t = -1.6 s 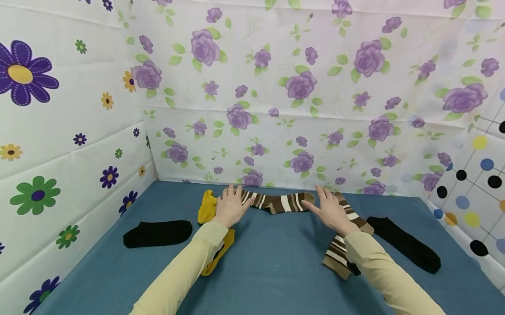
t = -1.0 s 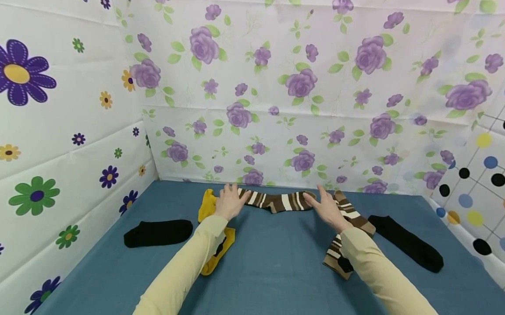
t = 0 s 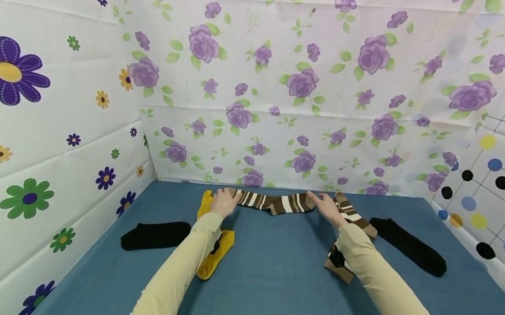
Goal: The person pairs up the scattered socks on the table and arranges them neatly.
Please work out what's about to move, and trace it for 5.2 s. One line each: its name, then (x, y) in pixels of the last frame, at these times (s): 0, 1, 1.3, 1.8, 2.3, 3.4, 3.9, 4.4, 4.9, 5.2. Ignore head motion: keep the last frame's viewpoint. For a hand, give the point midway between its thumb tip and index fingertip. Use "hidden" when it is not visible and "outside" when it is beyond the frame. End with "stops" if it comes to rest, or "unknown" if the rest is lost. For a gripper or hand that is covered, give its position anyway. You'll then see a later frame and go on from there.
brown striped sock: (275, 204) (276, 204) (275, 204) (276, 204) (277, 204) (281, 211) (284, 213) (289, 217) (291, 221) (291, 224)
left hand: (232, 192) (232, 192) (230, 194) (226, 192) (224, 194) (230, 190) (233, 191) (235, 195) (235, 200) (235, 203)
right hand: (310, 192) (310, 195) (310, 196) (310, 198) (311, 199) (318, 194) (323, 196) (331, 199) (333, 204) (333, 207)

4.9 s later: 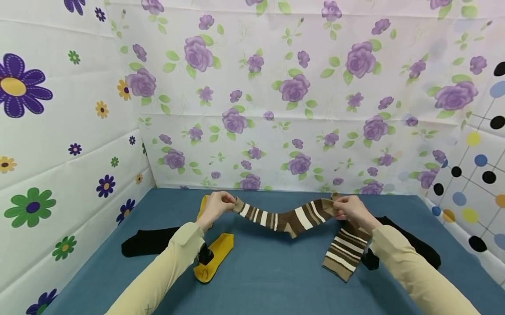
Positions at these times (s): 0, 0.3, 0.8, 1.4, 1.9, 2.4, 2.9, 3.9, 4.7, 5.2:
left hand: (233, 203) (233, 206) (233, 211) (232, 215) (230, 215) (234, 208) (248, 207) (288, 224) (316, 246) (321, 254)
right hand: (329, 204) (328, 207) (329, 211) (327, 214) (327, 213) (331, 205) (335, 203) (346, 211) (348, 220) (347, 221)

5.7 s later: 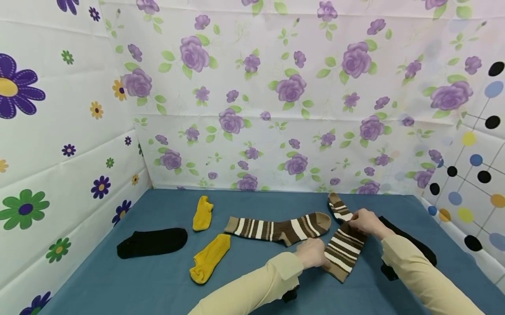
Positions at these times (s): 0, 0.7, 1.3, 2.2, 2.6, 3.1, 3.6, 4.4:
left hand: (320, 260) (311, 257) (305, 255) (308, 257) (308, 257) (309, 258) (311, 257) (311, 249)
right hand: (345, 223) (345, 225) (342, 209) (331, 199) (332, 200) (334, 204) (340, 196) (347, 189)

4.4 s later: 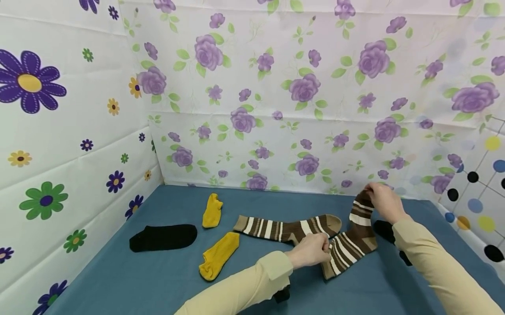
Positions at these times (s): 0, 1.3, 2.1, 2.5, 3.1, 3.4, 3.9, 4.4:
brown striped sock: (359, 234) (346, 224) (329, 215) (321, 214) (312, 212) (309, 212) (303, 213) (299, 216)
left hand: (321, 251) (305, 226) (282, 204) (273, 198) (262, 192) (258, 192) (252, 192) (246, 194)
right hand: (360, 191) (375, 186) (364, 184) (359, 185) (351, 188) (351, 190) (346, 193) (341, 198)

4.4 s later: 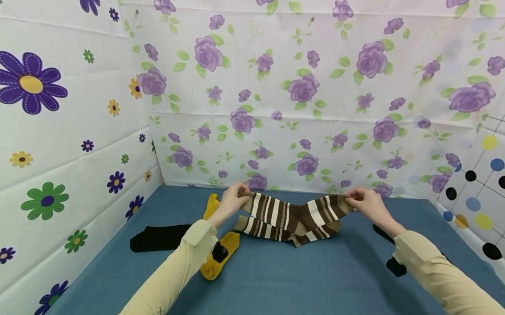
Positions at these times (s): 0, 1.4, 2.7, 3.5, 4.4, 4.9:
brown striped sock: (298, 215) (294, 225) (293, 228) stops
left hand: (246, 194) (244, 203) (243, 210) (243, 210) (270, 216) (268, 234)
right hand: (341, 197) (336, 206) (330, 213) (328, 211) (313, 217) (307, 232)

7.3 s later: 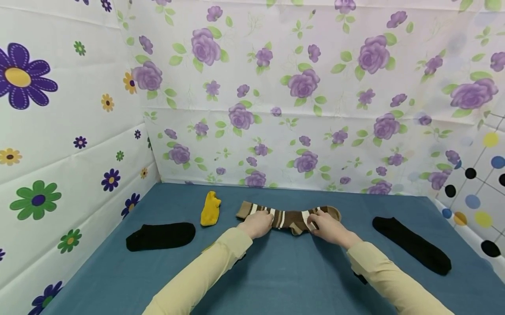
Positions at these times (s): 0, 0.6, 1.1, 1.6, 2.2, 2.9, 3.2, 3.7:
brown striped sock: (291, 220) (292, 215) (291, 211) (291, 208) (291, 207) stops
left hand: (268, 222) (268, 216) (268, 212) (268, 210) stops
right hand: (305, 225) (305, 221) (303, 217) (303, 214) (303, 212) stops

